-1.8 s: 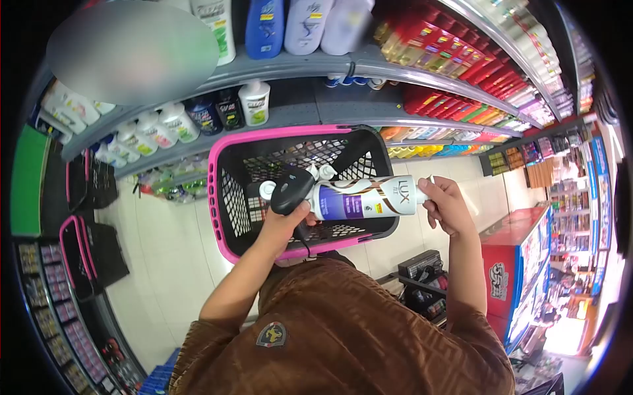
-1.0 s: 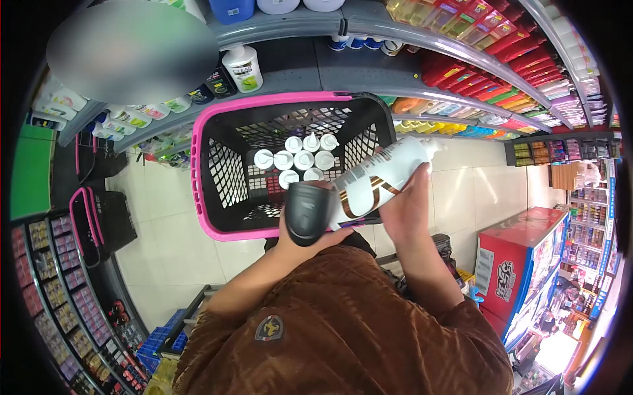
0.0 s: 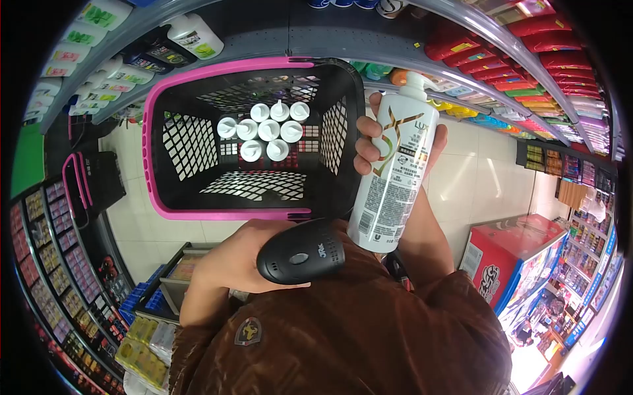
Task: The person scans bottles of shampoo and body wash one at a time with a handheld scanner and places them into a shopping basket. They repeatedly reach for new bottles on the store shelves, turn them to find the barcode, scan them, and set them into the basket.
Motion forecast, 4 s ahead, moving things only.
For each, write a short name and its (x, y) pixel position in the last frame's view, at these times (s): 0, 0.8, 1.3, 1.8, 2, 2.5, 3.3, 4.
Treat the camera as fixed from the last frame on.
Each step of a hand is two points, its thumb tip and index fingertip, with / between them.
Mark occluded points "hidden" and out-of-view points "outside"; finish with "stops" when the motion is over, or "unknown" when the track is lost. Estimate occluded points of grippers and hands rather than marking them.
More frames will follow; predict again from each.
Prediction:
black handheld barcode scanner: (301, 254) (238, 311) (227, 322) (225, 277) (235, 241) (292, 182) (251, 207) (256, 195)
white LUX pump bottle with purple label: (395, 170) (307, 299) (266, 318) (248, 321) (291, 287) (415, 151) (421, 14) (401, 20)
left hand: (305, 285)/(313, 242) (235, 331)/(243, 302) (226, 338)/(228, 314) (256, 317)/(243, 281) (270, 282)/(262, 239) (312, 212)/(309, 181) (273, 219)/(268, 191) (280, 210)/(277, 183)
right hand: (451, 129)/(377, 97) (388, 224)/(300, 199) (340, 260)/(261, 229) (329, 252)/(292, 216) (380, 233)/(354, 197) (443, 125)/(428, 115) (400, 8)/outside (389, 29)/(409, 26)

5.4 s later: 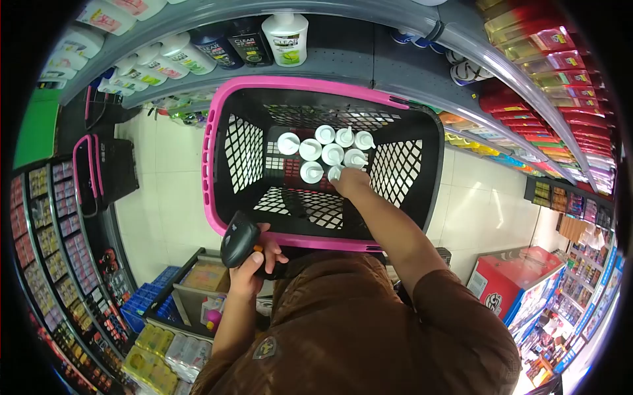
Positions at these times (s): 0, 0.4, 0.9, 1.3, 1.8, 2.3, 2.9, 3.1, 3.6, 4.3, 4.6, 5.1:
black handheld barcode scanner: (239, 240) (206, 225) (276, 228) (227, 226) (313, 296) (269, 338) (298, 314) (312, 249) (356, 193) (362, 208) (367, 224) (362, 234)
white LUX pump bottle with blue label: (336, 175) (344, 191) (393, 283) (359, 308) (402, 270) (404, 303) (416, 297) (438, 286) (484, 226) (523, 178) (510, 121) (471, 73)
left hand: (258, 256)/(266, 224) (224, 245)/(237, 214) (308, 260)/(304, 196) (275, 287)/(276, 210) (334, 298)/(310, 274) (265, 352)/(281, 331) (292, 332)/(311, 306) (339, 300)/(326, 256) (379, 250)/(385, 185) (379, 240)/(382, 205) (391, 252)/(384, 218) (387, 261)/(378, 222)
right hand: (332, 180)/(346, 180) (349, 193)/(368, 193) (480, 300)/(446, 302) (484, 306)/(443, 298) (456, 223)/(394, 176) (396, 290)/(409, 241) (395, 280)/(410, 234) (425, 267)/(425, 222) (497, 271)/(474, 207) (507, 170)/(511, 163) (485, 110)/(499, 111) (443, 58)/(466, 60)

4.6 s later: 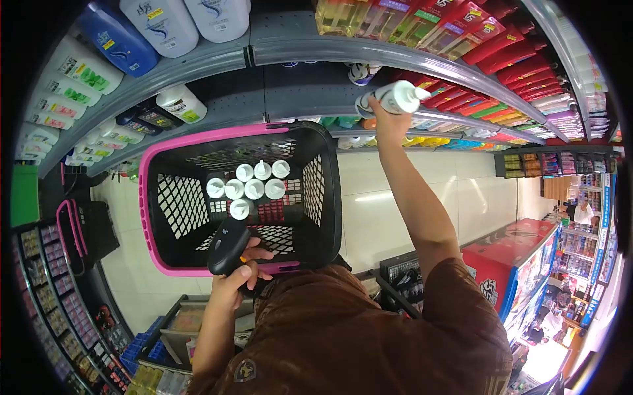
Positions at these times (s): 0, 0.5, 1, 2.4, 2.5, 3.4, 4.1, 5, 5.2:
black handheld barcode scanner: (228, 247) (230, 256) (221, 256) (211, 253) (202, 255) (141, 252) (171, 242) (166, 336) (162, 345)
white LUX pump bottle with blue label: (389, 100) (341, 69) stops
white LUX pump bottle with gold label: (275, 189) (275, 189) (275, 189) (275, 189) (275, 189) (267, 200) (216, 263) (263, 303) (267, 319)
left hand: (248, 268)/(255, 239) (253, 277)/(252, 244) (242, 275)/(242, 244) (230, 273)/(233, 243) (221, 275)/(224, 244) (153, 264)/(160, 247) (174, 275)/(208, 245) (173, 367)/(174, 340) (172, 377)/(173, 353)
right hand: (370, 100)/(391, 95) (320, 66)/(349, 58) (326, 81)/(345, 83) (351, 84)/(355, 88) (351, 80)/(356, 84) (263, 198)/(277, 193) (220, 237)/(244, 243) (295, 310)/(244, 283) (310, 309)/(224, 302)

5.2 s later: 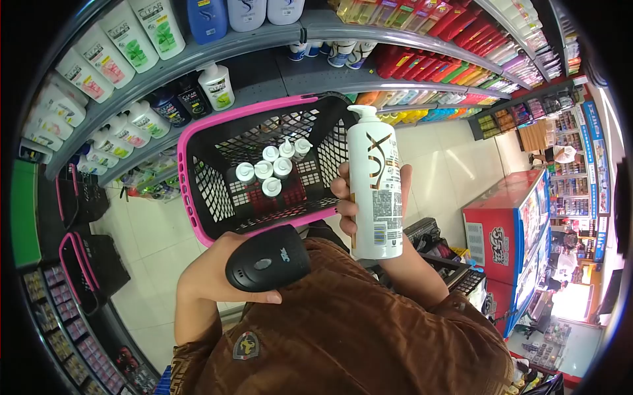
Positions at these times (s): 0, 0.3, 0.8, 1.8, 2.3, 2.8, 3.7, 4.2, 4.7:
black handheld barcode scanner: (267, 259) (280, 272) (271, 240) (241, 196) (241, 198) (243, 197) stops
white LUX pump bottle with gold label: (375, 188) (362, 191) (364, 186) (416, 96) (348, 62) (320, 59) stops
left hand: (281, 305)/(282, 266) (293, 311)/(287, 278) (296, 273)/(288, 243) (255, 203)/(251, 201) (257, 205)/(253, 207) (257, 202)/(253, 204) (258, 203)/(254, 207) (257, 205)/(254, 215) (257, 202)/(255, 202)
right hand: (406, 163)/(347, 164) (395, 167)/(339, 164) (396, 161)/(340, 159) (402, 103)/(407, 96) (336, 67)/(351, 56) (312, 69)/(327, 62) (312, 60)/(325, 67) (339, 69)/(338, 74) (292, 184)/(293, 176)

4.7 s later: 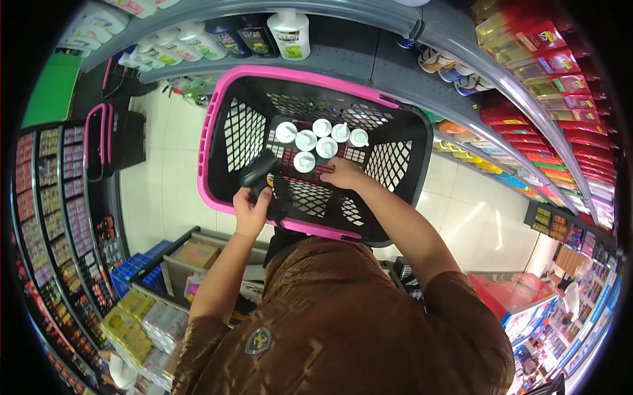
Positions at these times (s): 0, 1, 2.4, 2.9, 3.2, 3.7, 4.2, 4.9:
black handheld barcode scanner: (259, 171) (186, 146) (186, 202) (177, 187) (178, 195) (162, 190) (169, 248) (194, 234)
white and teal Dove pump bottle: (304, 162) (287, 173) (309, 237) (237, 214) (227, 244) (279, 229) (262, 241) (289, 250)
left hand: (267, 190)/(267, 186) (195, 166)/(201, 156) (193, 248)/(202, 215) (198, 249)/(201, 186) (167, 239)/(212, 202) (167, 229)/(176, 197) (168, 273)/(174, 242) (192, 266)/(207, 231)
right hand: (322, 177)/(330, 167) (301, 179)/(312, 192) (305, 247)/(310, 211) (227, 261)/(262, 195) (224, 313)/(237, 170) (314, 252)/(274, 185) (252, 265)/(265, 198) (289, 278)/(294, 207)

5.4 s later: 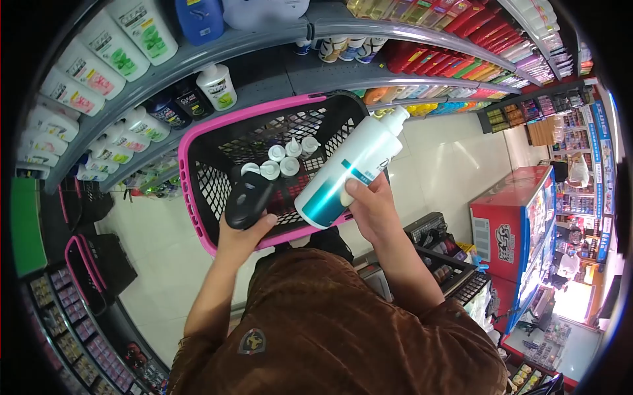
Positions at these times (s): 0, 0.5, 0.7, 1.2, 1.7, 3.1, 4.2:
black handheld barcode scanner: (248, 200) (292, 175) (290, 157) (269, 204) (238, 219) (236, 225) (242, 221)
white and teal Dove pump bottle: (349, 172) (398, 123) (402, 103) (424, 84) (359, 61) (315, 49) (302, 55)
left hand: (272, 220)/(265, 202) (346, 205)/(311, 158) (339, 178)/(305, 145) (290, 198)/(278, 189) (254, 218)/(252, 217) (252, 222)/(242, 218) (257, 219)/(251, 216)
right hand: (353, 181)/(353, 154) (366, 152)/(356, 129) (382, 146)/(362, 120) (408, 95)/(401, 87) (341, 77)/(349, 60) (300, 63)/(314, 63) (295, 150)/(296, 139)

